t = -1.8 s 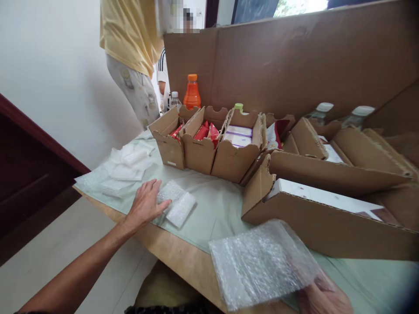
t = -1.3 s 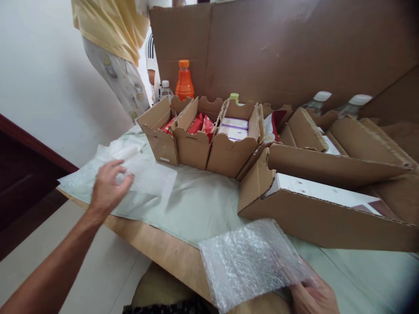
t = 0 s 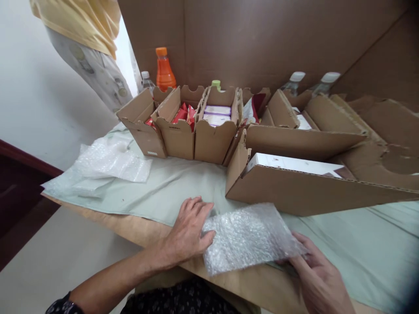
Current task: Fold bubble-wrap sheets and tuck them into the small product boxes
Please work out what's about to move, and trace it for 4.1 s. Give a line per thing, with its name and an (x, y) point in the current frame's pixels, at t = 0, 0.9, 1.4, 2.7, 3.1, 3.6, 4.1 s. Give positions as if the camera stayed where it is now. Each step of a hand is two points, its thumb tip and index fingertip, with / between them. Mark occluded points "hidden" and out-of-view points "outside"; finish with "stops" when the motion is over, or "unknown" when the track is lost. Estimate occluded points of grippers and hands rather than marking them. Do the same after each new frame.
large bubble-wrap sheet: (249, 237) (245, 238) (260, 257) (240, 250) (245, 250) (251, 264) (247, 247)
left hand: (209, 230)/(216, 207) (221, 247)/(229, 231) (202, 227)/(215, 217) (227, 249)/(236, 226) (202, 285)/(220, 251) (207, 270)/(219, 272) (213, 233)/(206, 243)
right hand: (280, 238)/(276, 229) (271, 243)/(276, 221) (297, 241)/(287, 237) (251, 251)/(250, 228) outside/(286, 288) outside (285, 264)/(287, 246)

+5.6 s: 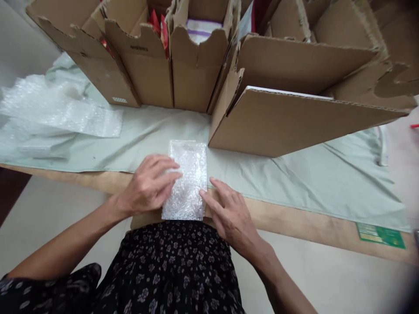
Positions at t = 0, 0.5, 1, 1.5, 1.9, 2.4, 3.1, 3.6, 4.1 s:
large bubble-wrap sheet: (187, 180) (187, 170) (185, 166) (185, 170) (191, 168) (193, 170) (192, 173) (214, 192) hidden
left hand: (171, 177)/(184, 173) (173, 194)/(179, 185) (173, 181)/(179, 172) (173, 189)/(176, 192) (175, 174)/(178, 173) (180, 190)/(186, 175) (184, 176)/(183, 150) (207, 195)/(227, 179) (244, 110)/(258, 94)
right hand: (217, 206)/(199, 192) (204, 189)/(200, 193) (194, 197)/(180, 185) (183, 196)/(178, 172) (199, 180)/(191, 169) (198, 186)/(187, 179) (200, 182)/(193, 171) (217, 199)/(215, 191) unknown

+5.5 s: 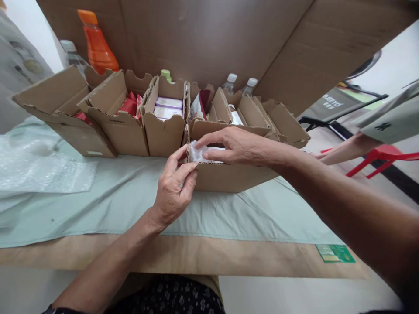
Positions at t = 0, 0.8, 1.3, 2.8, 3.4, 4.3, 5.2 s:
large bubble-wrap sheet: (198, 154) (198, 155) (170, 178) hidden (347, 232) hidden hidden
cardboard box with white carton: (232, 164) (236, 165) (214, 186) hidden (331, 211) (298, 146) (285, 141)
cardboard box with snack bag: (285, 125) (285, 125) (285, 125) (285, 125) (285, 125) (285, 125) (313, 177)
left hand: (194, 171)/(202, 167) (187, 184)/(168, 150) (181, 211)/(167, 181) outside/(309, 293) (266, 265)/(280, 229) (245, 258)/(256, 246) (227, 209)/(230, 192)
right hand: (204, 155)/(193, 154) (256, 174)/(243, 155) (246, 206)/(241, 183) unknown

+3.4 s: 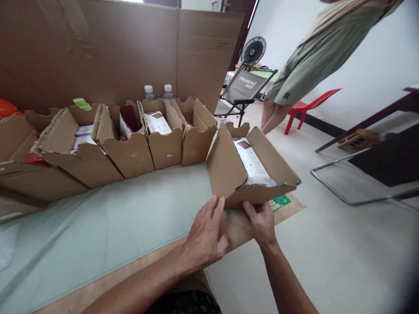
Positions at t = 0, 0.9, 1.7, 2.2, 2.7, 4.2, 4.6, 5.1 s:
narrow bubble-wrap sheet: (7, 244) (7, 244) (7, 244) (7, 244) (7, 244) outside (47, 241) (124, 246)
cardboard box with white carton: (249, 170) (223, 127) (213, 126) stops
cardboard box with snack bag: (196, 131) (196, 131) (201, 155) (271, 215) (153, 205) (88, 181) stops
left hand: (220, 239)/(222, 202) (206, 241)/(213, 226) (176, 206)/(175, 189) (200, 233)/(201, 201) (108, 229)/(102, 235) outside (27, 278)/(44, 256) (123, 294)/(134, 266)
right hand: (241, 199)/(246, 194) (226, 148)/(225, 150) (228, 170)/(224, 171) (319, 253)/(306, 220) (195, 233)/(197, 228) (166, 191)/(172, 190) (154, 214)/(156, 208) (161, 231)/(141, 237)

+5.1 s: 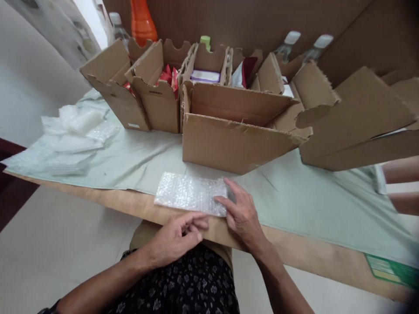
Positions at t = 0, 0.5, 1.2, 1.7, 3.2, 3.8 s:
narrow bubble-wrap sheet: (191, 194) (207, 192) (210, 194) (211, 202) (197, 194) (197, 201)
left hand: (201, 231)/(207, 217) (205, 216)/(213, 197) (189, 212)/(198, 202) (186, 204)/(193, 200) (187, 209)/(193, 198) (191, 213)/(194, 207)
right hand: (231, 206)/(214, 198) (218, 210)/(209, 196) (245, 217)/(237, 206) (233, 210)/(235, 213) (201, 232)/(194, 226) (208, 210)/(200, 208)

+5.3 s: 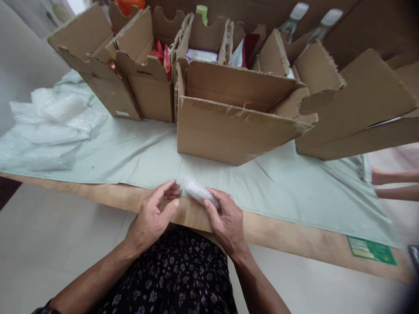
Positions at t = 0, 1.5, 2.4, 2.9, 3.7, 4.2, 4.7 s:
narrow bubble-wrap sheet: (200, 193) (407, 32) (195, 110) (200, 86) (193, 110) (190, 108) (191, 105)
cardboard box with snack bag: (237, 113) (233, 123) (232, 124) (233, 123) (230, 124) (232, 124) (237, 122)
left hand: (179, 198)/(178, 182) (185, 150)/(199, 145) (187, 155)/(199, 148) (187, 156)/(199, 147) (187, 155)/(199, 147) (188, 155)/(199, 148) (186, 146)/(183, 123)
right hand: (205, 200)/(202, 192) (361, 86)/(358, 87) (208, 108)/(205, 114) (215, 87)/(210, 93) (203, 117)/(197, 125) (201, 112)/(196, 117) (306, 130)/(309, 116)

